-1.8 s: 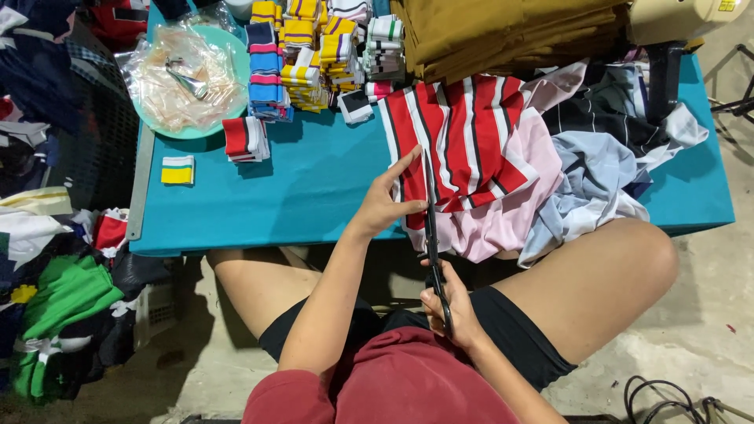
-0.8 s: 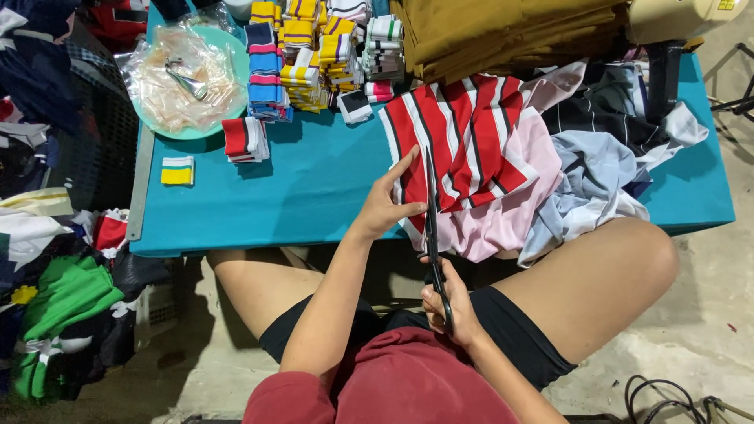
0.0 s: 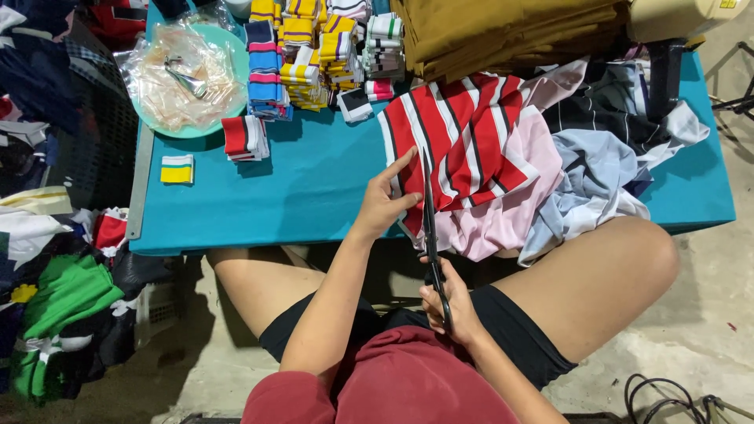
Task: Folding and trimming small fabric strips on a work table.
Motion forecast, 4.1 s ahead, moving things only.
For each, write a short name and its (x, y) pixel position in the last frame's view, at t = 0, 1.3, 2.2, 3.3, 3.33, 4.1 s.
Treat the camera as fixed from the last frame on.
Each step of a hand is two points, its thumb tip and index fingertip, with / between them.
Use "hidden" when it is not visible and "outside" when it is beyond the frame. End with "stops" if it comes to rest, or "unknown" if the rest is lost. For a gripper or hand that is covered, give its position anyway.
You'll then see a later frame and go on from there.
large black tailor's scissors: (431, 245) (436, 246) (432, 244) (498, 208) (504, 193) (528, 144)
left hand: (422, 193)/(415, 151) (429, 207)/(417, 150) (425, 199)/(416, 148) (381, 175)/(388, 155) (383, 177)/(391, 157) (390, 181)/(398, 166)
right hand: (422, 287)/(422, 260) (427, 285)/(425, 259) (424, 285)/(423, 260) (511, 264)/(511, 213) (526, 252)/(521, 200) (539, 285)/(545, 250)

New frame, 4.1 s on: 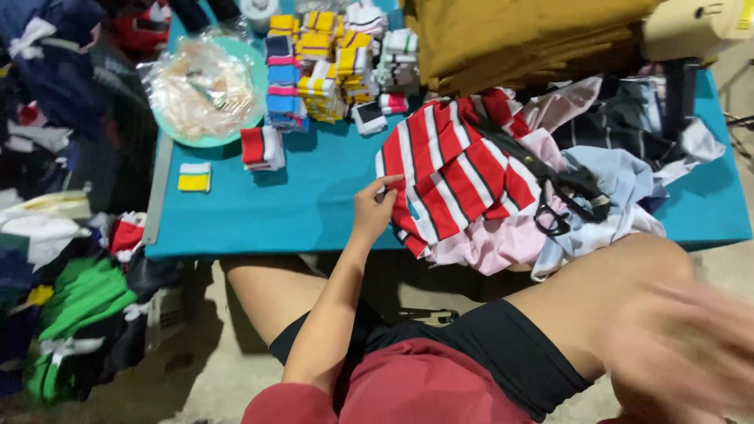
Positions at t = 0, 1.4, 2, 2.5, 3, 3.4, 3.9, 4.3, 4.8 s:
left hand: (392, 192)/(400, 178) (441, 209)/(448, 201) (469, 242)/(471, 232) (449, 256)/(426, 267) (427, 291)/(415, 297) (427, 278)/(427, 257) (461, 362)/(440, 316) (461, 320)/(451, 272) (444, 325)/(437, 273)
right hand: (543, 298)/(548, 263) (474, 242)/(453, 236) (440, 277)/(449, 268) (439, 290)/(428, 278) (398, 328)/(407, 325) (440, 260)/(433, 254) (407, 301)/(406, 330) (409, 288)/(403, 287) (393, 282)/(390, 263)

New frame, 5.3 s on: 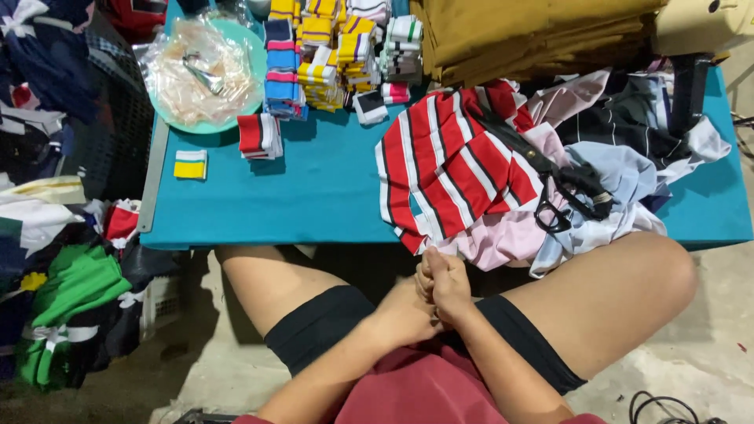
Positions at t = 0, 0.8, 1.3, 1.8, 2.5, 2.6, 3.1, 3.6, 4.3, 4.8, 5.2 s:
large black tailor's scissors: (536, 160) (536, 160) (536, 160) (536, 160) (536, 160) (536, 160) (536, 160) (536, 160) (552, 153) (596, 148) (574, 150)
red fabric with white and black stripes: (456, 161) (456, 161) (456, 161) (456, 161) (456, 161) (456, 161) (456, 161) (456, 161) (456, 161) (473, 156) (466, 159)
left hand: (432, 314)/(429, 305) (456, 327)/(451, 321) (137, 127)/(136, 123) (372, 194)/(364, 193) (405, 198)/(395, 199) (404, 197)/(394, 199) (481, 239)/(471, 217) (492, 250)/(470, 234) (421, 195)/(414, 204) (419, 201)/(412, 205) (425, 208)/(417, 210)
right hand: (435, 241)/(438, 272) (471, 229)/(468, 240) (475, 207)/(486, 240) (556, 254)/(580, 259) (491, 168)/(486, 149) (508, 148)/(508, 138) (454, 203)/(457, 143) (465, 229)/(448, 191) (540, 170)/(553, 149) (590, 168)/(602, 146) (545, 182)/(569, 156)

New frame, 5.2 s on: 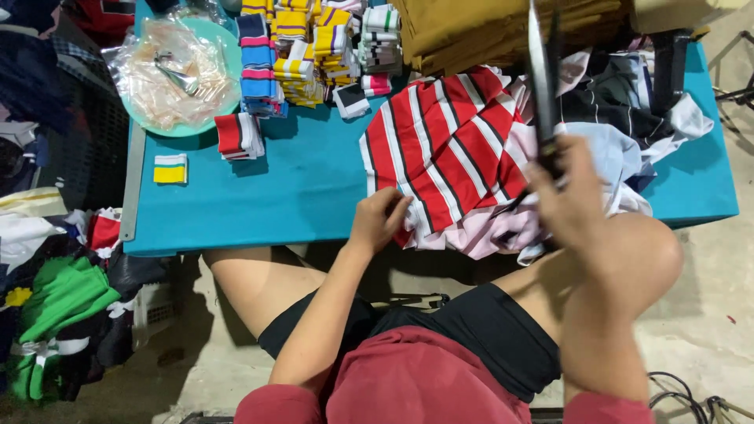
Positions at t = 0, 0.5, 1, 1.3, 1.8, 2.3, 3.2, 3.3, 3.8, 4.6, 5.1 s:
large black tailor's scissors: (547, 135) (424, 204) (375, 245) (365, 237) (375, 239) (427, 181) (441, 147) (432, 148) (498, 130) (437, 254) (424, 253)
left hand: (411, 201)/(403, 204) (401, 258)/(410, 268) (333, 180)/(348, 185) (313, 180)/(327, 178) (335, 171)/(348, 174) (375, 176)/(358, 178) (396, 167)/(404, 153) (398, 170)/(403, 150) (406, 173)/(414, 157) (401, 164)/(401, 131) (410, 197)/(405, 140)
right hand: (526, 169)/(548, 142) (414, 216)/(424, 212) (381, 251)/(379, 243) (392, 257)/(383, 248) (415, 288)/(386, 258) (432, 230)/(439, 187) (440, 194)/(461, 158) (440, 199)/(453, 162) (471, 180)/(502, 144) (455, 304)/(434, 263) (431, 301)/(423, 256)

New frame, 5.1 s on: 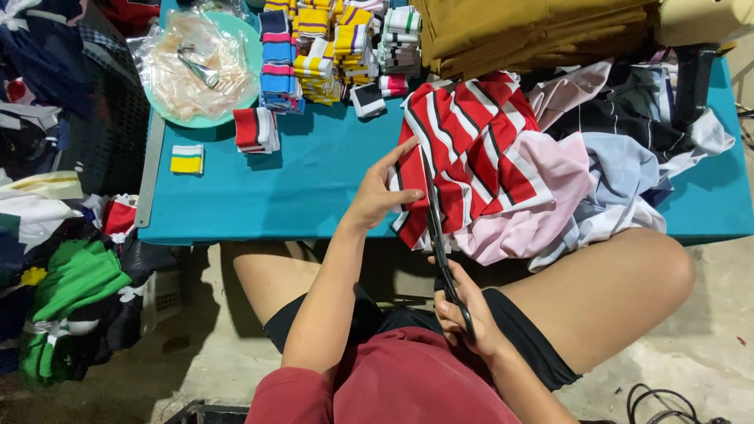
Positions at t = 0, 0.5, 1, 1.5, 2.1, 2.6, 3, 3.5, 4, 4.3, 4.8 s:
large black tailor's scissors: (439, 251) (436, 250) (433, 248) (433, 246) (431, 246) (430, 244) (427, 244) (429, 241) stops
left hand: (421, 198)/(418, 141) (420, 207)/(415, 144) (418, 189)/(418, 146) (422, 206)/(414, 144) (418, 194)/(413, 143) (421, 207)/(412, 144) (411, 186)/(408, 145) (419, 201)/(407, 143) (418, 205)/(402, 143) (412, 186)/(404, 142) (419, 205)/(404, 143)
right hand: (438, 303)/(432, 258) (426, 300)/(426, 264) (423, 301)/(424, 267) (424, 299)/(423, 261) (420, 299)/(422, 261) (419, 295)/(421, 258) (417, 300)/(419, 260) (419, 297)/(420, 257) (414, 293)/(416, 259) (415, 297)/(417, 258) (419, 293)/(418, 253)

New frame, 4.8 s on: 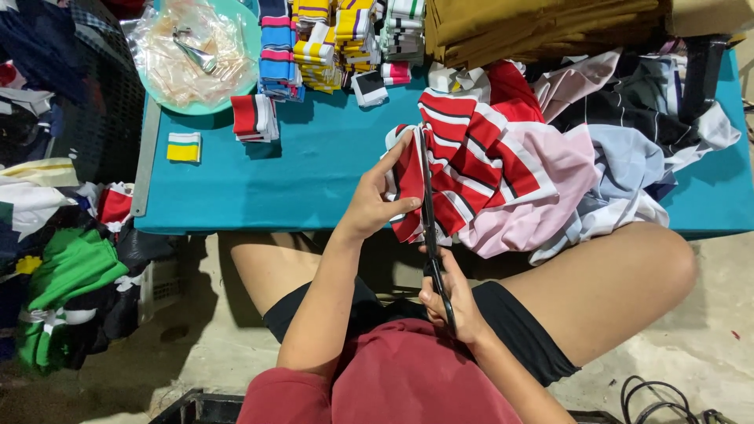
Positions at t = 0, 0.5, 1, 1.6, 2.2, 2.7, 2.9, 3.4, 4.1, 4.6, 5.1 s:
left hand: (423, 200)/(409, 137) (416, 184)/(406, 137) (423, 194)/(410, 135) (412, 169)/(404, 132) (419, 189)/(405, 132) (413, 178)/(404, 132) (413, 174)/(403, 131) (421, 192)/(405, 130) (419, 187)/(407, 129) (417, 195)/(402, 131) (416, 187)/(404, 129)

